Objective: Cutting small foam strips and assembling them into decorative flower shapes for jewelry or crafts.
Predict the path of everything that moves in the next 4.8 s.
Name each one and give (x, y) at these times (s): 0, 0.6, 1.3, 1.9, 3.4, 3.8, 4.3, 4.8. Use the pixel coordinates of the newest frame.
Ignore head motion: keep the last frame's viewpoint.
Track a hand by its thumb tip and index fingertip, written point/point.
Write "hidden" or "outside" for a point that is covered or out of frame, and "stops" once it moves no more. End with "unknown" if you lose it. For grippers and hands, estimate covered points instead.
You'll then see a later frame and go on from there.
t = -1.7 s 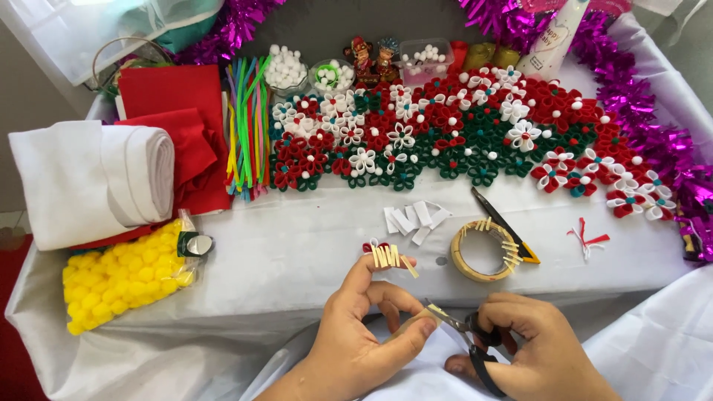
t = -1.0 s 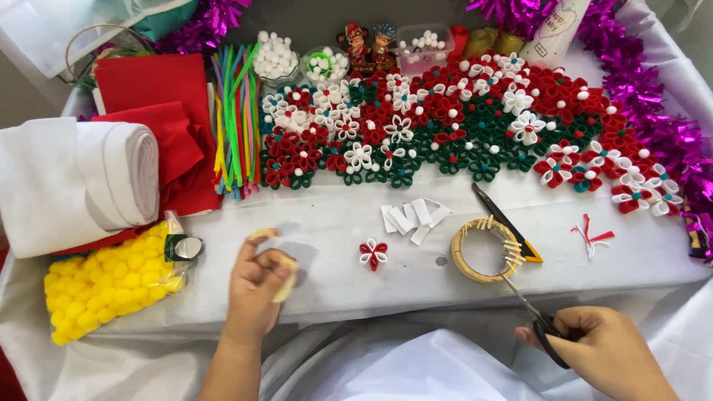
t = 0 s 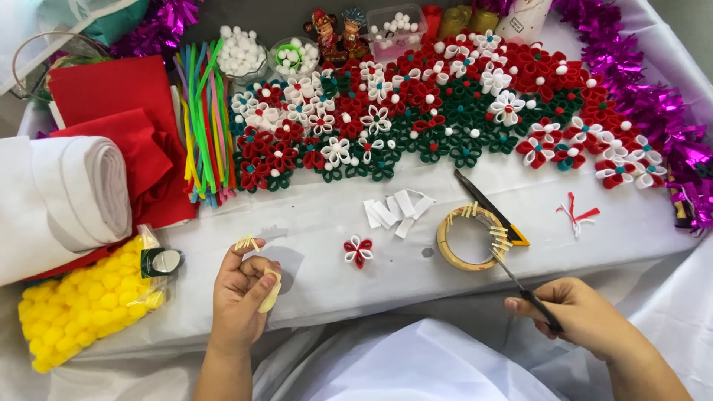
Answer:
black-handled scissors: (526, 295) (515, 309) (514, 314) (503, 296) (534, 335) (560, 300) (595, 323) (536, 341)
pale yellow piece of tape: (271, 288) (273, 289) (400, 341) hidden (458, 280) (463, 303) (455, 324) (432, 329)
left hand: (272, 276)/(260, 243) (273, 275)/(260, 246) (401, 339)/(410, 306) (489, 326)/(465, 230) (469, 275)/(433, 198) (466, 326)/(414, 209) (467, 343)/(439, 248) (454, 330)/(411, 225)
right hand: (505, 304)/(550, 327) (521, 314)/(523, 348) (512, 333)/(514, 356) (512, 294)/(506, 335) (544, 366)/(517, 350) (483, 321)/(536, 278) (503, 319)/(578, 289) (486, 366)/(506, 294)

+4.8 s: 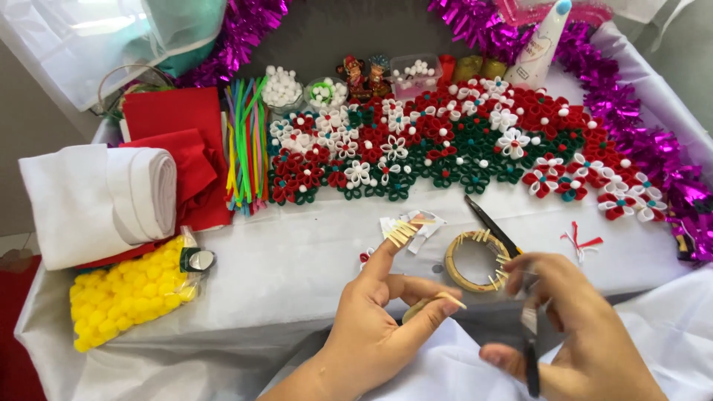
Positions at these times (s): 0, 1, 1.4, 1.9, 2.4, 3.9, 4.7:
black-handled scissors: (530, 332) (488, 335) (486, 335) (495, 339) (540, 328) (534, 325) (527, 321)
roll of yellow double-sided tape: (478, 261) (478, 261) (478, 261) (478, 261) (477, 256) (488, 258) (510, 249)
pale yellow piece of tape: (437, 303) (431, 303) (432, 303) (437, 302) (465, 313) (455, 304) (441, 279)
black and yellow utility knife: (494, 226) (494, 226) (494, 226) (494, 226) (494, 226) (500, 227) (508, 220)
left hand: (454, 303)/(422, 219) (448, 303)/(422, 235) (450, 304)/(422, 239) (452, 305)/(424, 245) (467, 314)/(458, 282) (465, 283)/(439, 229) (441, 277)/(420, 240)
right hand: (486, 354)/(505, 291) (460, 353)/(513, 344) (459, 350)/(508, 349) (464, 354)/(538, 357) (516, 337)/(584, 348) (544, 337)/(530, 370) (525, 311)/(526, 363)

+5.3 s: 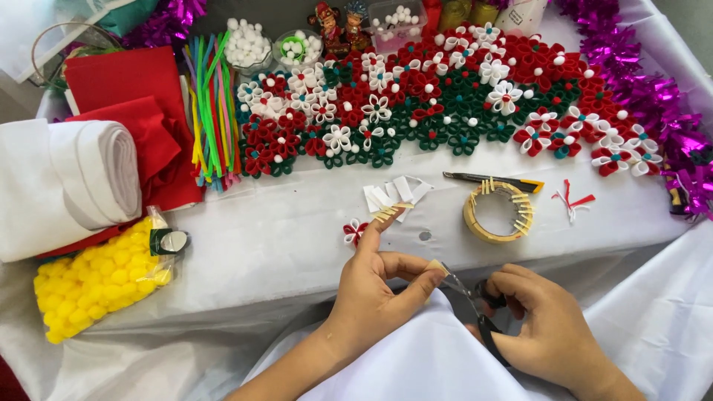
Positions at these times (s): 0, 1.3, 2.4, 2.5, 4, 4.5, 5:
black-handled scissors: (479, 310) (483, 300) (543, 269) (537, 264) hidden hidden (597, 196)
pale yellow piece of tape: (436, 268) (421, 275) (379, 273) (374, 271) outside outside outside
left hand: (440, 275)/(406, 209) (433, 279)/(402, 212) (382, 267)/(358, 222) (378, 267)/(354, 222) outside outside (360, 248)/(334, 199)
right hand: (467, 332)/(498, 319) (475, 317)/(532, 315) (553, 264)/(566, 309) (552, 262)/(555, 309) unknown

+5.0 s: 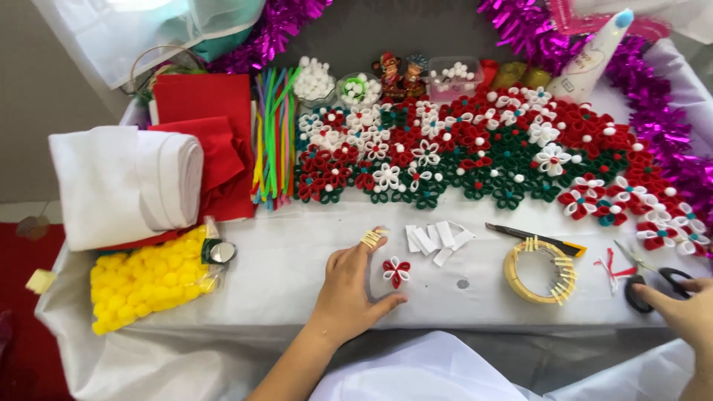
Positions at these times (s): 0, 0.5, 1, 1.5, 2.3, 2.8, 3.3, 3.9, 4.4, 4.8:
black-handled scissors: (651, 277) (665, 278) stops
left hand: (406, 296)/(385, 242) (405, 289)/(386, 256) (400, 286)/(383, 260) (398, 287)/(381, 257) (434, 331)/(456, 293) (435, 330)/(451, 283) (440, 335)/(444, 281) (441, 334)/(449, 288) (448, 342)/(449, 321) (451, 347)/(453, 320)
right hand: (635, 285)/(680, 287) (602, 273)/(607, 262) (568, 256)/(577, 241) (572, 247)/(590, 235) (482, 306)/(525, 262) (555, 267)/(617, 232) (560, 247)/(597, 208) (553, 248)/(602, 211) (468, 322)/(492, 260) (467, 322)/(498, 264)

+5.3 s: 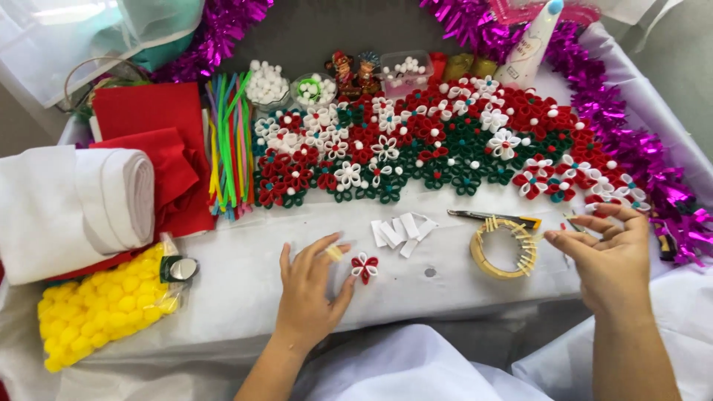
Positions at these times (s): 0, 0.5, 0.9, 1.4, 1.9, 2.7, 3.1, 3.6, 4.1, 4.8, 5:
left hand: (356, 280)/(350, 251) (350, 276)/(342, 252) (343, 275)/(336, 253) (344, 275)/(336, 252) (374, 298)/(376, 285) (408, 322)/(407, 324) (370, 291)/(373, 279) (344, 272)/(339, 257) (346, 271)/(340, 256) (387, 316)/(406, 326) (392, 317)/(408, 323)
right hand: (553, 235)/(604, 212) (523, 269)/(571, 233) (490, 256)/(521, 212) (490, 256)/(526, 214) (485, 268)/(542, 226) (428, 317)/(462, 256) (492, 277)/(538, 229) (497, 261)/(537, 225) (496, 261)/(533, 225) (427, 321)/(457, 266) (425, 321)/(455, 266)

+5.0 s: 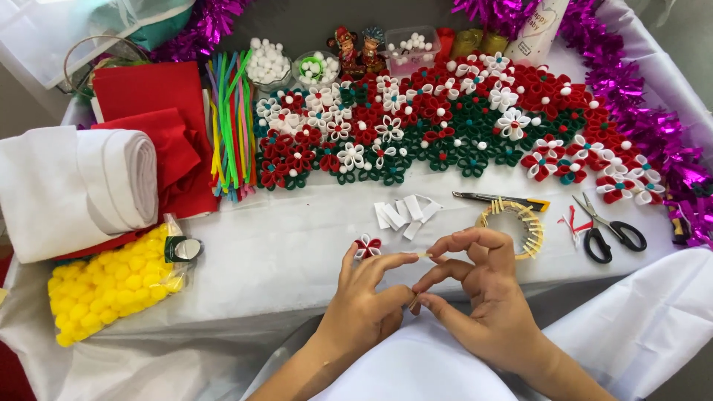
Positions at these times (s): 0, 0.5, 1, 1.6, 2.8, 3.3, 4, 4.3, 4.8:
roll of yellow double-sided tape: (511, 228) (511, 228) (503, 228) (504, 230) (328, 219) (270, 224) stops
small red and white flower: (368, 247) (368, 247) (368, 247) (368, 247) (368, 247) (368, 247) (376, 225) (382, 191) hidden
left hand: (391, 299)/(407, 305) (351, 266)/(358, 257) (325, 247)/(325, 237) (325, 248)/(323, 237) (318, 321)/(299, 333) (308, 295)/(303, 295) (388, 231)/(380, 203) (388, 202)/(388, 163) (394, 219)/(391, 199)
right hand: (424, 303)/(455, 248) (513, 261)/(548, 200) (511, 252)/(527, 194) (526, 257)/(562, 199) (352, 242)/(315, 219) (333, 252)/(334, 208) (452, 186)/(456, 164) (437, 120)/(442, 100) (435, 143)/(439, 121)

